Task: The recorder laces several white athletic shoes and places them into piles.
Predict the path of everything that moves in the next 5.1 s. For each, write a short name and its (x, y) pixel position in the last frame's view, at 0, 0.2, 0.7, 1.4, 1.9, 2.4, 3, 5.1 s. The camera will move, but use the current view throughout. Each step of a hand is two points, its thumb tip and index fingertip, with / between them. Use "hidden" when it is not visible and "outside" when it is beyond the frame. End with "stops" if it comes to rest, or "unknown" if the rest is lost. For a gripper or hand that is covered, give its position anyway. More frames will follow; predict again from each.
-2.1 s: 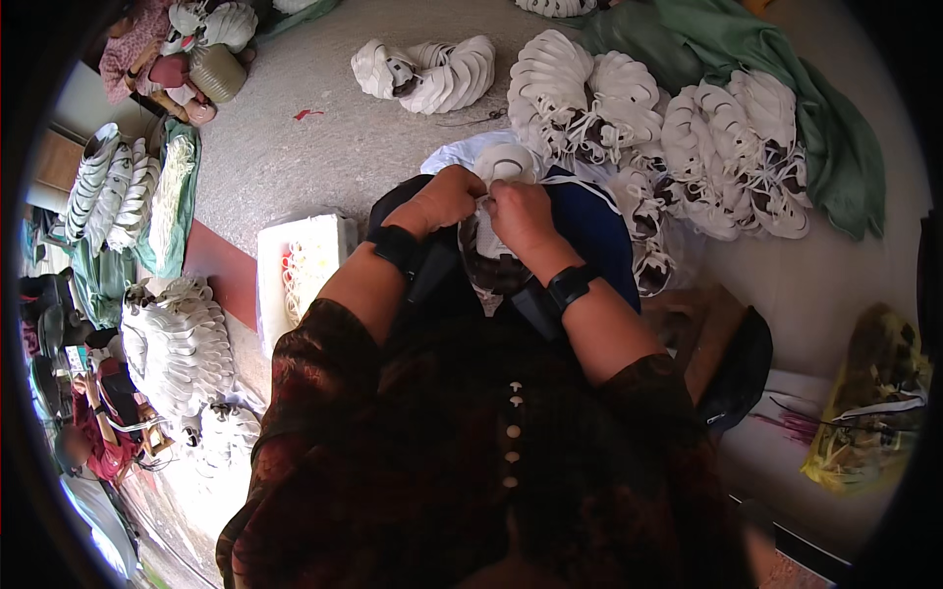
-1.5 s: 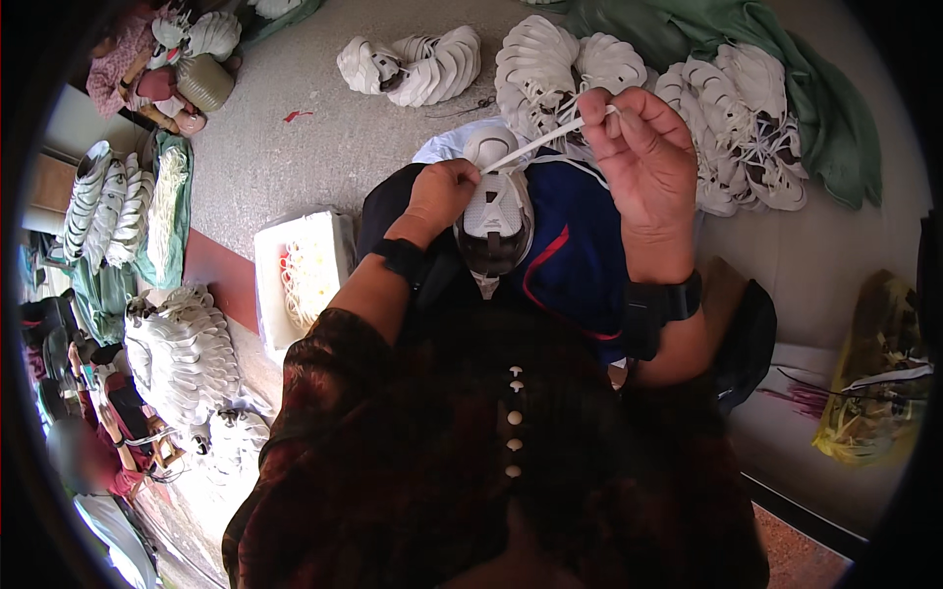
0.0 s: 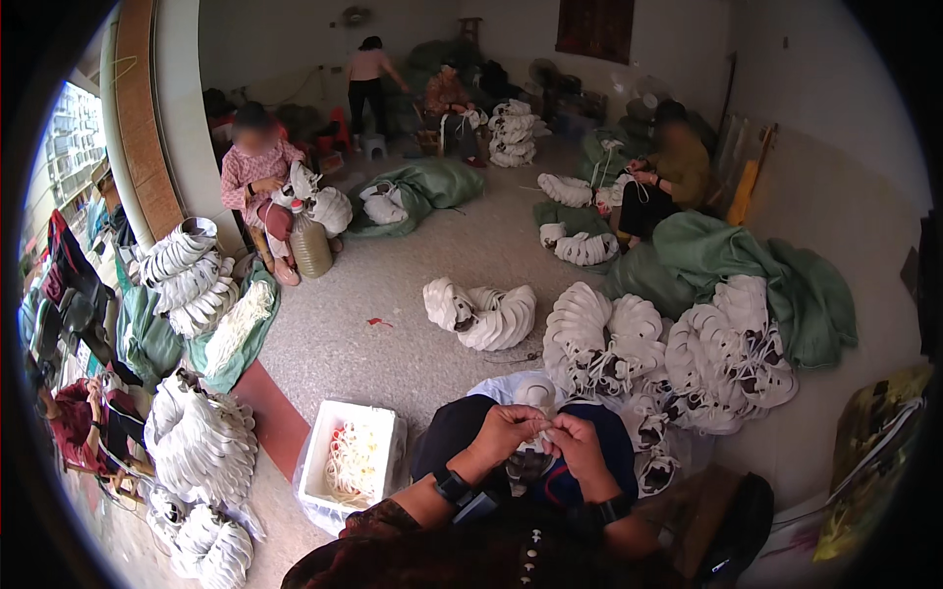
white shoelace: (545, 423) (546, 422) (542, 432) (556, 421) (625, 375) (619, 395) (613, 398) (509, 426)
left hand: (545, 422)/(548, 426) (544, 422)/(549, 423) (544, 429)/(546, 430) (531, 452)/(538, 431) (515, 425)/(516, 413) (534, 407)/(531, 404) (538, 395)/(535, 398) (544, 445)/(545, 444)
right hand: (550, 428)/(547, 434) (548, 429)/(546, 434) (545, 439)/(542, 445) (570, 395)/(567, 405) (767, 318)/(750, 311) (746, 356)/(729, 350) (721, 364)/(699, 350) (547, 412)/(553, 412)

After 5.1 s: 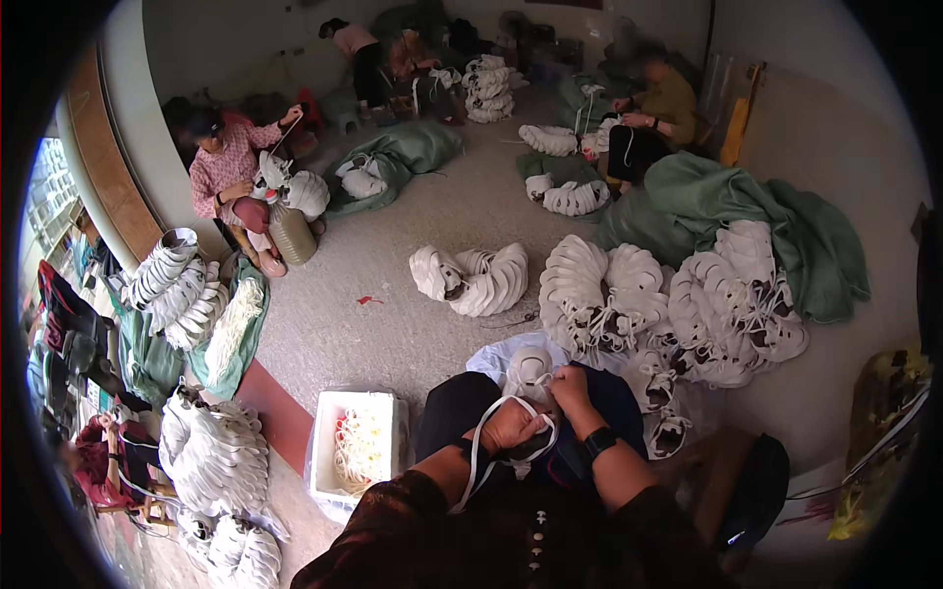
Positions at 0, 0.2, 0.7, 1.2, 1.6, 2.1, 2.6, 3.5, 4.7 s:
white shoelace: (508, 401) (509, 397) (510, 401) (512, 394) (514, 396) (513, 396) (514, 396) (517, 435) (501, 430)
left hand: (546, 421)/(547, 418) (545, 417)/(543, 418) (542, 422)/(537, 422) (547, 416)/(547, 415) (547, 419)/(550, 418) (550, 420)/(551, 420) (551, 420)/(547, 421) (560, 477)/(544, 476) (550, 470)/(544, 469)
right hand: (548, 380)/(554, 380) (545, 373)/(546, 373) (538, 380)/(537, 383) (546, 371)/(544, 373) (546, 381)/(547, 381) (545, 373)/(544, 372) (546, 375)/(542, 369) (529, 372)/(542, 372) (549, 389)/(548, 381)

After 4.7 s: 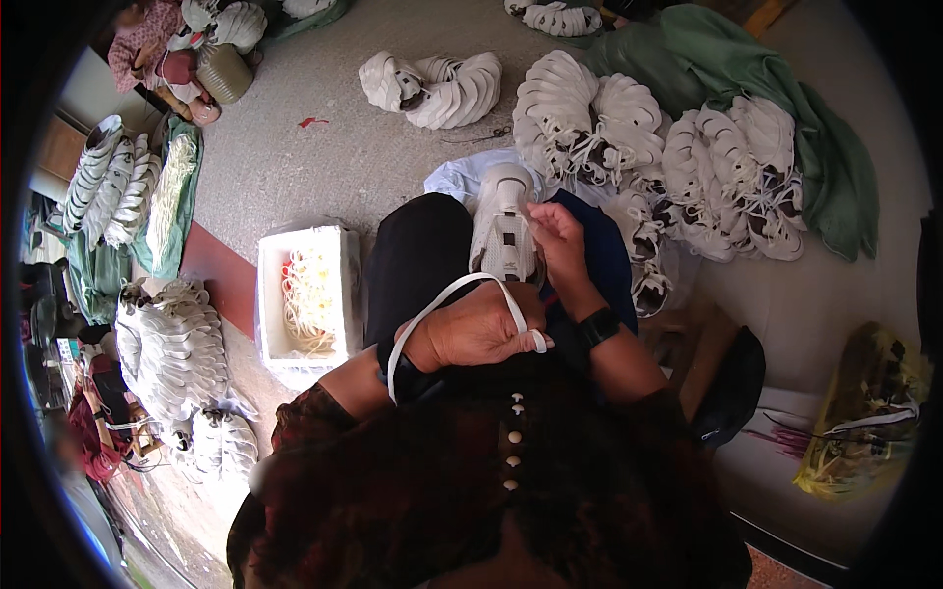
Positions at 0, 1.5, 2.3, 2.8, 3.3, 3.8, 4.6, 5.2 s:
white shoelace: (474, 277) (478, 255) (508, 221) (515, 222) (510, 218) (509, 220) (508, 223) (529, 212)
left hand: (546, 347)/(534, 341) (551, 309)/(535, 302) (285, 303)/(296, 316) (491, 231)/(494, 219) (454, 230)/(456, 222) (285, 265)/(286, 265) (335, 284)/(335, 291) (487, 227)/(483, 229)
right hand: (532, 224)/(531, 214) (509, 226)/(503, 222) (648, 301)/(651, 308) (543, 232)/(533, 220) (568, 234)/(569, 235) (723, 267)/(722, 271) (687, 273)/(688, 282) (536, 216)/(530, 211)

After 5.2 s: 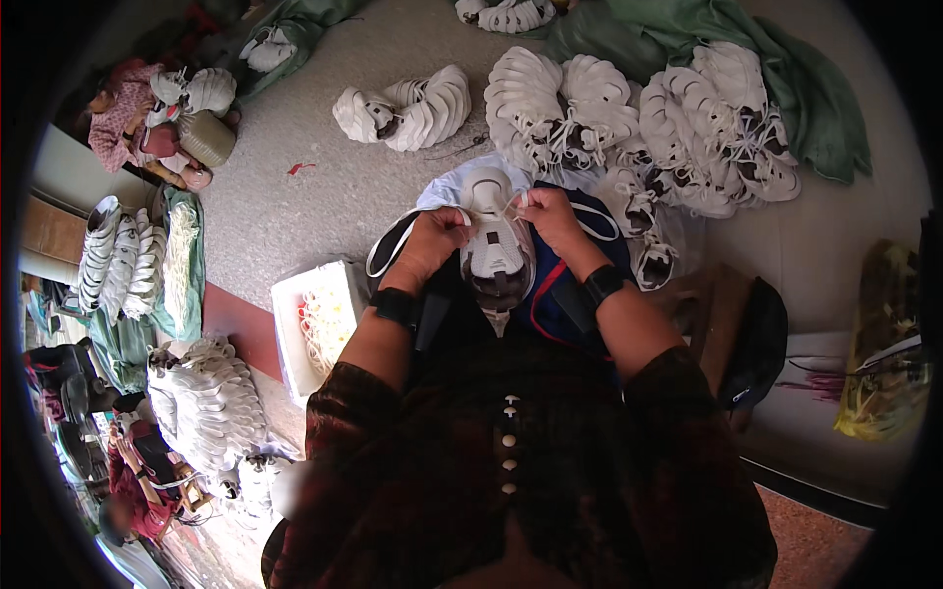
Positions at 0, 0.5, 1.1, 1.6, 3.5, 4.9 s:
white shoelace: (508, 209) (509, 211) (518, 208) (504, 215) (541, 206) (530, 225)
left hand: (470, 232)/(466, 234) (468, 230)/(464, 236) (504, 225)/(498, 226) (468, 246)/(460, 245) (471, 229)/(462, 230) (487, 229)/(481, 226)
right hand: (517, 211)/(511, 208) (509, 211)/(516, 210) (516, 223)/(513, 214) (511, 225)/(510, 219) (484, 226)/(485, 224) (549, 223)/(553, 231)

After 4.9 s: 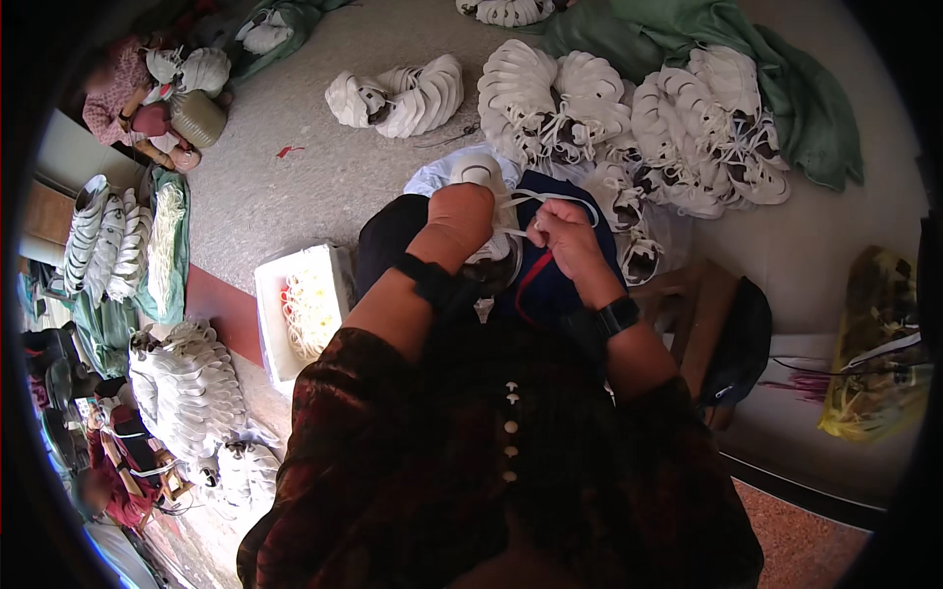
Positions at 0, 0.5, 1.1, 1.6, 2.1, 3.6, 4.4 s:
white shoelace: (523, 214) (486, 219) (484, 213) (484, 214) (489, 211) (486, 215) (488, 207)
left hand: (479, 215)/(474, 212) (307, 284)/(309, 277) (462, 207)/(459, 199) (459, 200)/(453, 213) (454, 210)/(445, 206) (274, 337)/(273, 340) (458, 230)/(453, 233)
right hand: (543, 212)/(546, 221) (654, 230)/(655, 231) (504, 208)/(501, 205) (504, 206)/(509, 217) (529, 216)/(528, 215) (708, 280)/(704, 286) (520, 215)/(527, 222)

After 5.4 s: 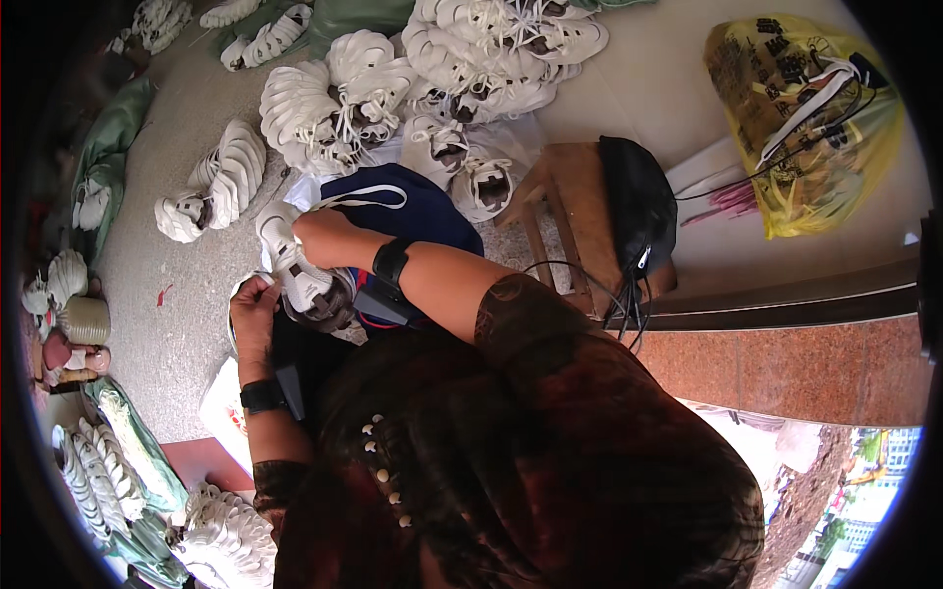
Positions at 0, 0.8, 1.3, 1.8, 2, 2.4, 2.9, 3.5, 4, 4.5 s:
white shoelace: (287, 253) (302, 244) (312, 228) (272, 270) (275, 261) (326, 226) (327, 223) (327, 221) (332, 220) (295, 240)
left hand: (274, 285)/(274, 295) (297, 271)/(296, 275) (317, 251)/(312, 253) (273, 288)/(277, 291) (273, 279)/(277, 281) (283, 275)/(284, 276) (285, 269)/(285, 274) (300, 278)/(299, 280) (297, 277)/(296, 276) (297, 254)/(296, 246)
right hand: (312, 248)/(310, 244) (326, 255)/(324, 250) (324, 238)/(328, 239) (297, 265)/(302, 262) (296, 268)/(297, 265) (300, 274)/(300, 264) (305, 266)/(306, 267) (304, 261)/(303, 260) (306, 266)/(303, 266) (306, 238)/(306, 236)

